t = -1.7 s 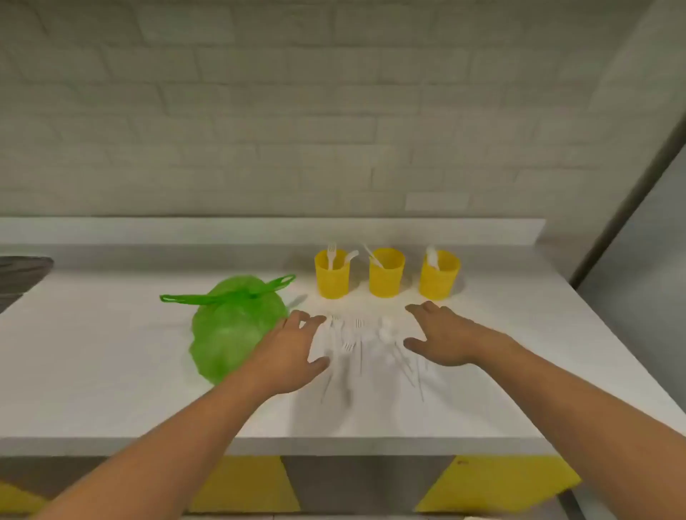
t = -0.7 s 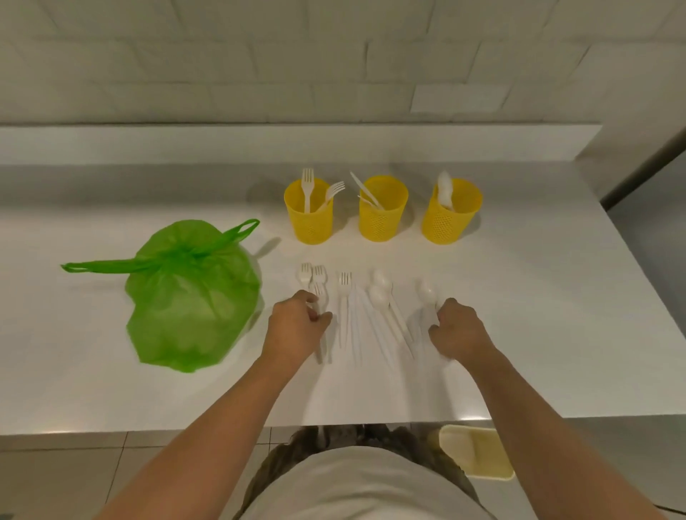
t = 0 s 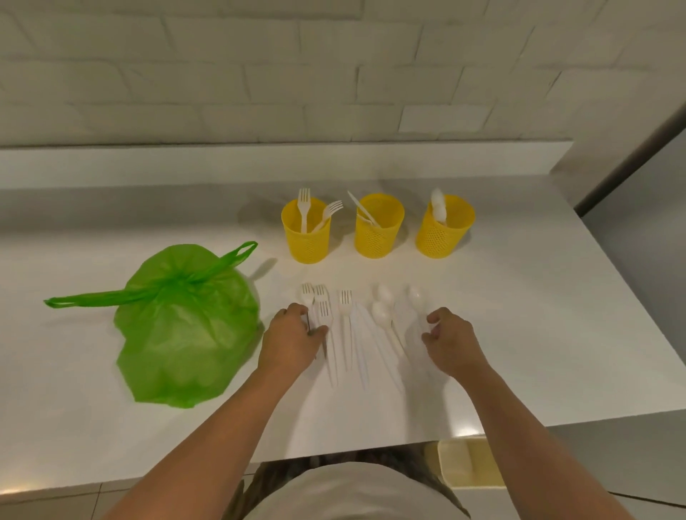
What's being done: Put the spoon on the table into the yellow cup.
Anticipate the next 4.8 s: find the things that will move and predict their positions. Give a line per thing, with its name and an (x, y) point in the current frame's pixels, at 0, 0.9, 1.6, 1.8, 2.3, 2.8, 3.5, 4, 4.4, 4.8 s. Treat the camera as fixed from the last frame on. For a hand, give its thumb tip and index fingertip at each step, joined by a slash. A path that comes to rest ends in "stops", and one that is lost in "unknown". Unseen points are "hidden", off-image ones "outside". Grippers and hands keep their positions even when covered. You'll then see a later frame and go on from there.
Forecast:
bunch of white plastic cutlery: (357, 325) (365, 317) (370, 312) (371, 310) (367, 309) (367, 309) (424, 249) (418, 248) (408, 266) (413, 257)
left hand: (323, 323)/(303, 308) (344, 329)/(343, 327) (365, 314)/(332, 281) (363, 310)/(341, 290) (351, 293)/(348, 313) (345, 293)/(351, 290) (351, 277)/(382, 289) (406, 236)/(415, 257) (429, 261)/(438, 261) (443, 246)/(445, 251)
right hand: (429, 334)/(433, 322) (401, 327)/(404, 307) (367, 350)/(401, 316) (361, 350)/(396, 312) (386, 336)/(387, 310) (377, 324)/(386, 310) (393, 241)/(406, 262) (391, 267)/(402, 273) (401, 295)/(404, 303) (445, 251)/(417, 264)

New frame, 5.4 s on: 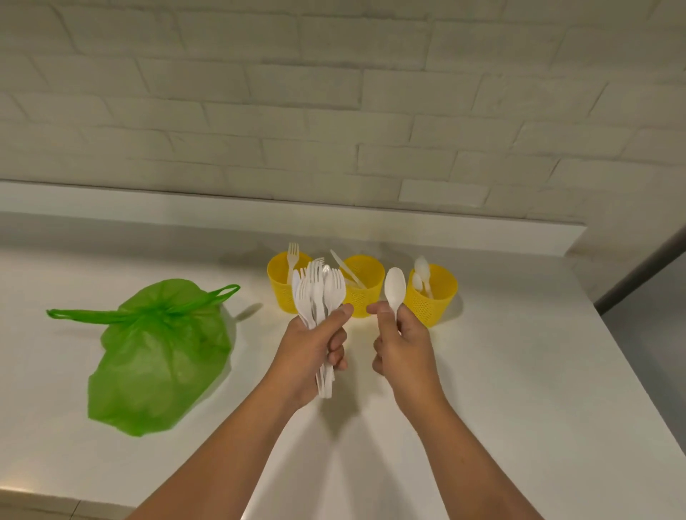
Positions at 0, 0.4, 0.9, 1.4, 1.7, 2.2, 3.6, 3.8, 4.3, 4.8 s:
bunch of white plastic cutlery: (320, 316) (313, 310) (310, 293) (335, 283) (358, 282) (368, 277) (373, 287) (373, 290) (361, 293) (355, 296)
pair of white plastic spoons: (394, 295) (359, 278) (363, 267) (383, 263) (398, 269) (458, 253) hidden hidden hidden hidden
left hand: (350, 311)/(347, 314) (331, 317)/(334, 326) (328, 297)/(335, 290) (358, 282)/(364, 273) (378, 291)/(378, 281) (388, 274)/(388, 279) (390, 294)/(393, 294) (400, 292)/(400, 291) (373, 299)/(391, 319) (367, 303)/(382, 328)
right hand: (382, 307)/(369, 316) (332, 304)/(332, 305) (341, 274)/(339, 281) (370, 268)/(352, 268) (387, 278)/(374, 290) (446, 256)/(434, 260) (395, 265)/(400, 272) (392, 267)/(399, 272) (382, 275)/(378, 278) (374, 278)/(365, 285)

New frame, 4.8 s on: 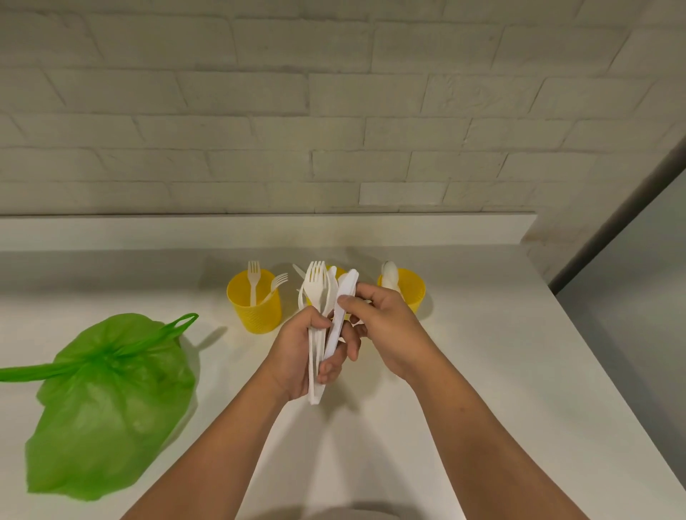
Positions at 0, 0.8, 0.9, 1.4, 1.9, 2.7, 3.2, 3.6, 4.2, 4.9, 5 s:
bunch of white plastic cutlery: (320, 318) (309, 317) (310, 319) (311, 319) (313, 318) (313, 316) (298, 320) (275, 307) (280, 305) (290, 305) (290, 303)
bunch of white plastic knives: (341, 309) (332, 305) (332, 306) (343, 305) (344, 302) (344, 313) (349, 299) (350, 257) hidden hidden hidden
left hand: (334, 325)/(353, 348) (320, 326)/(341, 330) (321, 328)/(341, 333) (322, 324)/(344, 323) (325, 312)/(342, 310) (325, 315)/(341, 314) (307, 314)/(323, 318) (288, 299)/(301, 301) (296, 311)/(307, 303) (303, 299)/(310, 292) (301, 301)/(308, 298)
right hand: (339, 296)/(331, 304) (334, 286)/(330, 277) (334, 288)/(327, 273) (355, 276)/(347, 280) (352, 279)/(345, 288) (360, 287)/(359, 283) (351, 277)/(348, 282) (348, 240)/(344, 243) (298, 275)/(296, 264) (315, 276)/(311, 267) (326, 273)/(319, 263)

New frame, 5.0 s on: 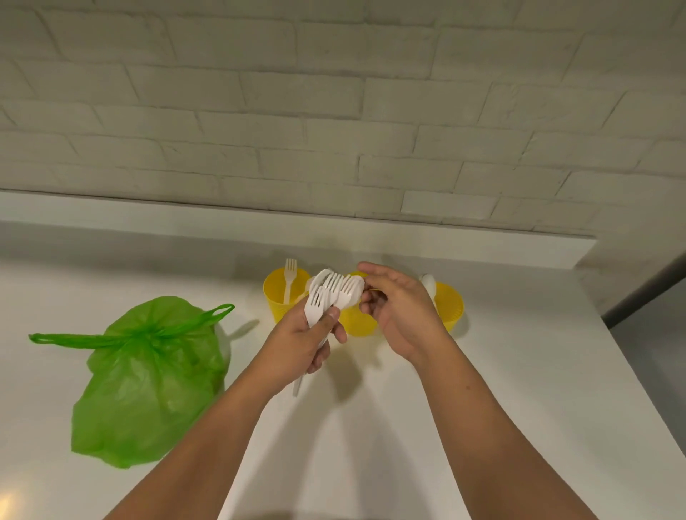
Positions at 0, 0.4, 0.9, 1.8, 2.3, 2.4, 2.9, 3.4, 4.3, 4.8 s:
bunch of white plastic cutlery: (325, 307) (331, 305) (334, 304) (335, 301) (325, 296) (330, 295) (323, 288) (299, 263) (285, 281) (285, 281)
white plastic spoon: (353, 289) (361, 284) (453, 266) hidden hidden hidden hidden hidden hidden hidden
left hand: (335, 306)/(343, 303) (344, 305)/(350, 308) (355, 300)/(352, 294) (357, 317)/(360, 310) (341, 314)/(348, 308) (347, 313)/(348, 308) (334, 299)/(337, 297) (302, 271)/(309, 280) (290, 271)/(281, 253) (270, 292)/(239, 251)
right hand: (364, 280)/(357, 269) (374, 277)/(361, 282) (486, 243)/(473, 252) (372, 282)/(372, 258) (324, 291)/(327, 278) (324, 287)/(332, 279) (326, 259)/(337, 264) (305, 238)/(308, 243) (287, 271)/(286, 238) (286, 284)/(284, 243)

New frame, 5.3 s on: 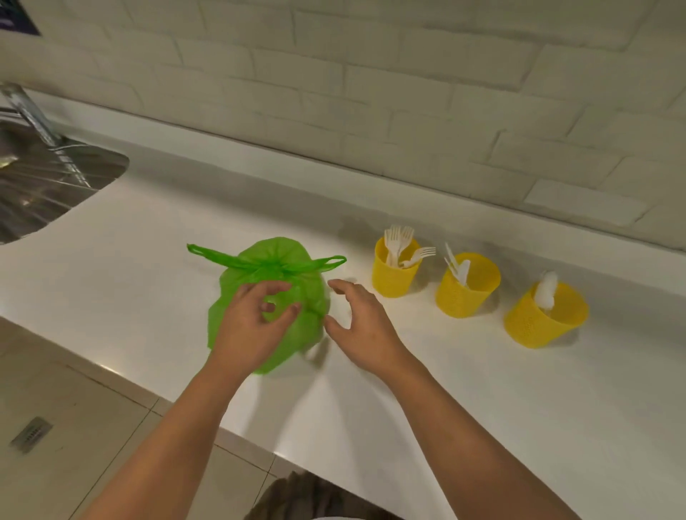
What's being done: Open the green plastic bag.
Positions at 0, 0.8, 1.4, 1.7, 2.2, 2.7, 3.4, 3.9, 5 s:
green plastic bag: (273, 300) (277, 313) (384, 369) (451, 397) (465, 400) (472, 414) (465, 419) (472, 418) (486, 439)
left hand: (298, 303)/(289, 285) (271, 323)/(257, 298) (381, 393)/(362, 352) (445, 404)/(424, 374) (475, 374)/(468, 370) (456, 376)/(456, 376) (472, 398)/(455, 391) (494, 425)/(458, 394) (475, 410)/(488, 415)
right hand: (325, 319)/(329, 283) (303, 334)/(308, 322) (414, 389)/(421, 370) (488, 393)/(495, 380) (480, 377)/(474, 372) (519, 378)/(519, 373) (464, 383)/(460, 371) (491, 375)/(472, 337) (519, 357)/(488, 337)

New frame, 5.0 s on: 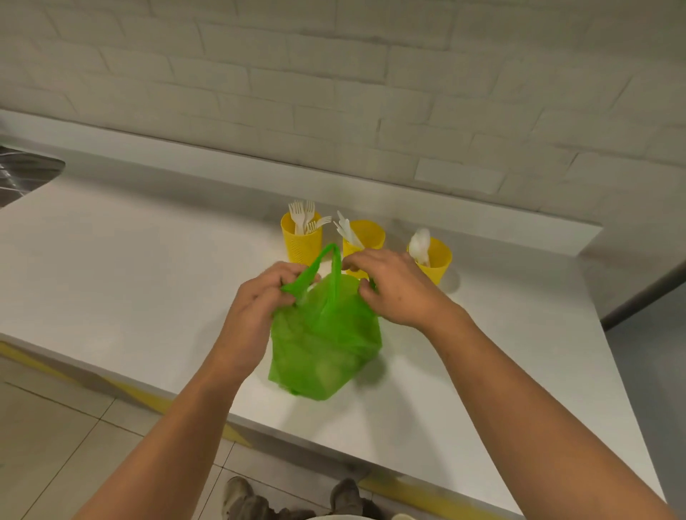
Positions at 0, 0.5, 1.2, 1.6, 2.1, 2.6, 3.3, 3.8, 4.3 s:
green plastic bag: (325, 335) (337, 343) (336, 316) (308, 284) (288, 284) (239, 269) (247, 289) (254, 279) (256, 290)
left hand: (293, 297)/(304, 300) (335, 340)/(322, 286) (272, 273)/(285, 258) (220, 206)/(225, 195) (220, 208)/(216, 198) (183, 203)/(180, 189) (191, 236)/(193, 230) (183, 215)/(194, 210) (201, 248)/(213, 239)
right hand: (366, 280)/(346, 269) (350, 242)/(351, 206) (384, 229)/(374, 236) (352, 199)/(358, 231) (366, 249)/(356, 246) (333, 240)/(319, 238) (319, 279)/(331, 256) (348, 261)/(348, 261) (331, 278)/(331, 275)

